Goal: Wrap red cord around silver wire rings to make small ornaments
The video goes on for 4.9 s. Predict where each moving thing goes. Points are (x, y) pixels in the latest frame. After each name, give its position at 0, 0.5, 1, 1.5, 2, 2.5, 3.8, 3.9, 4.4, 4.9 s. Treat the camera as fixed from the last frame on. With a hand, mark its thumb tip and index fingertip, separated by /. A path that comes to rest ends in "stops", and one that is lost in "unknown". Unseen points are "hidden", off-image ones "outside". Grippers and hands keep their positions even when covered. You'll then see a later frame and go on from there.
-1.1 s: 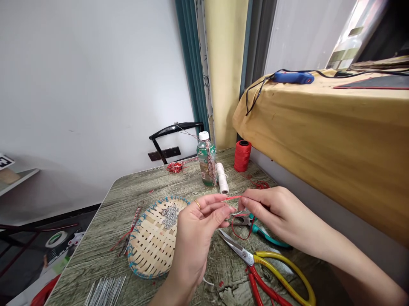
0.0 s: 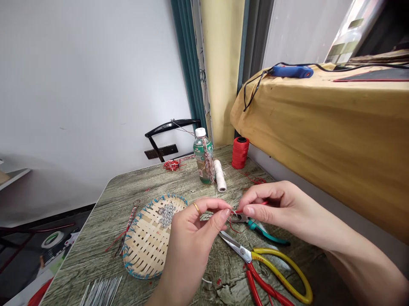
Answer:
silver wire ring with red cord: (234, 214) (237, 217) (237, 217) (238, 218) (236, 216) (236, 217) (238, 221) (238, 220) (238, 223) (234, 221)
left hand: (228, 208)/(233, 209) (231, 211)/(232, 204) (232, 212)/(230, 213) (234, 213)/(234, 212) (229, 210)/(230, 210) (231, 213)/(234, 209) (236, 216)/(232, 215) (236, 215)/(232, 215) (245, 231)/(240, 225) (243, 223)/(235, 222)
right hand: (240, 213)/(238, 220) (246, 215)/(250, 222) (244, 218)/(247, 224) (242, 212)/(246, 220) (243, 209)/(249, 219) (240, 212)/(241, 220) (239, 218)/(241, 225) (241, 213)/(244, 220) (243, 216)/(238, 222) (239, 213)/(243, 217)

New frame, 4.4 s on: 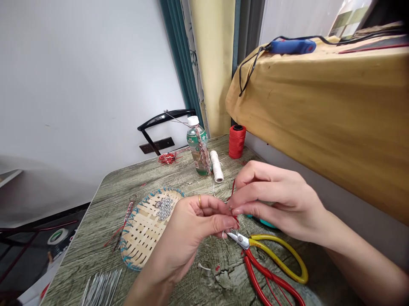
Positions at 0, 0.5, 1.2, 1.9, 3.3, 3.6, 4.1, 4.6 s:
silver wire ring with red cord: (233, 214) (229, 212) (225, 207) (221, 200) (223, 201) (220, 196) (215, 198) (197, 196)
left hand: (241, 222)/(235, 215) (238, 213)/(230, 212) (233, 209)/(225, 209) (220, 198)/(214, 198) (222, 202)/(212, 196) (217, 196)/(208, 193) (205, 186)/(203, 194) (191, 180)/(188, 186)
right hand: (238, 207)/(233, 213) (233, 203)/(238, 208) (233, 198)/(240, 210) (223, 206)/(225, 209) (222, 204)/(226, 210) (228, 192)/(235, 206) (229, 197)/(236, 211) (225, 203)/(229, 212)

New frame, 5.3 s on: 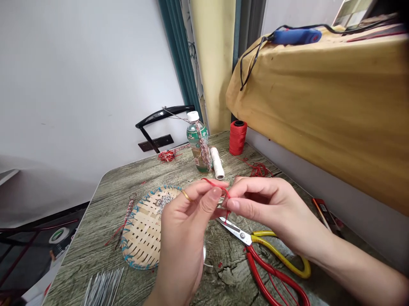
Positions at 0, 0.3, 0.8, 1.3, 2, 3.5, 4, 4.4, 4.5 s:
silver wire ring with red cord: (225, 194) (232, 189) (241, 196) (236, 190) (233, 194) (236, 192) (241, 208) (245, 220) (244, 217)
left hand: (219, 184)/(225, 185) (236, 201)/(236, 198) (237, 217)/(253, 228) (230, 198)/(241, 200) (230, 193)/(244, 202) (228, 193)/(242, 195) (233, 204)/(244, 201) (237, 210)/(249, 216) (234, 209)/(244, 214)
right hand: (225, 201)/(228, 212) (234, 188)/(236, 197) (243, 187)/(253, 205) (239, 186)/(243, 199) (235, 184)/(241, 201) (236, 176)/(239, 192) (228, 190)/(230, 198) (236, 197)/(236, 210) (241, 193)/(238, 209)

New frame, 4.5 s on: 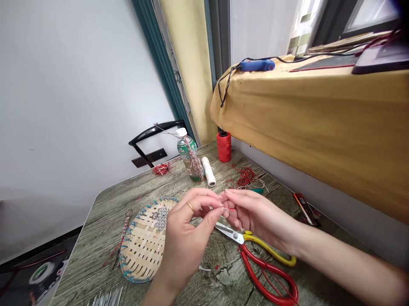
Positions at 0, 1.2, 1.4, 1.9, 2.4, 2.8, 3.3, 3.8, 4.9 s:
silver wire ring with red cord: (226, 212) (215, 215) (215, 214) (216, 212) (209, 211) (214, 214) (219, 220) (229, 223) (227, 220)
black and orange lighter: (304, 208) (304, 208) (304, 208) (304, 208) (304, 208) (304, 208) (281, 207) (289, 197) (254, 205)
left hand: (219, 206)/(225, 209) (215, 202)/(213, 202) (216, 202)/(213, 202) (221, 205)/(217, 205) (205, 199)/(203, 197) (211, 206)/(209, 206) (215, 214)/(218, 212) (224, 224)/(226, 223) (222, 222)/(229, 220)
right hand: (224, 193)/(222, 206) (266, 251)/(258, 237) (268, 248)/(260, 239) (288, 273)/(264, 253) (276, 257)/(260, 236) (310, 214)/(289, 206) (301, 208)/(281, 205) (282, 202)/(274, 205) (228, 213)/(240, 229)

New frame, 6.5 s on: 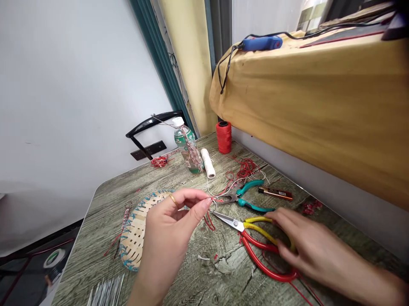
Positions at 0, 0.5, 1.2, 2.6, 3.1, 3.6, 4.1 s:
silver wire ring with red cord: (212, 207) (212, 211) (216, 206) (227, 214) (225, 211) hidden hidden
red and yellow handled scissors: (251, 232) (256, 235) (283, 227) (263, 251) (269, 236) (261, 220) (260, 227)
long red cord strand: (309, 291) (309, 291) (309, 291) (309, 291) (309, 291) (309, 291) (314, 261)
left hand: (209, 199)/(209, 199) (208, 203)/(208, 203) (214, 200)/(215, 200) (221, 205)/(223, 212) (219, 203)/(222, 208) (247, 221)/(250, 206) (245, 208)/(248, 211)
right hand: (281, 234)/(264, 218) (283, 252)/(266, 240) (295, 267)/(258, 225) (261, 290)/(278, 281) (273, 264)/(276, 265) (260, 233)/(254, 218) (269, 229)/(288, 243)

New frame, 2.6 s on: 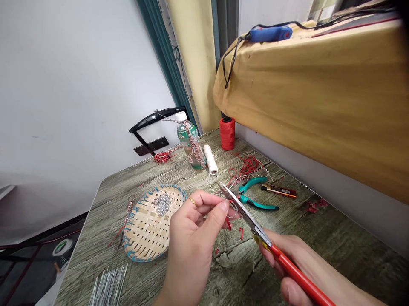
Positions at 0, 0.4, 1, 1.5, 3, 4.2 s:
red and yellow handled scissors: (268, 247) (274, 232) (265, 217) (264, 223) (266, 228) (277, 238)
long red cord strand: (320, 293) (320, 293) (320, 293) (316, 259) (324, 265) hidden
left hand: (225, 200)/(227, 207) (223, 198)/(226, 203) (250, 217)/(253, 202) (248, 205)/(251, 207) (246, 212)/(250, 214) (252, 221)/(254, 225)
right hand: (265, 284)/(281, 277) (278, 260)/(279, 261) (263, 229)/(257, 215) (272, 226)/(292, 240) (319, 227)/(309, 236) unknown

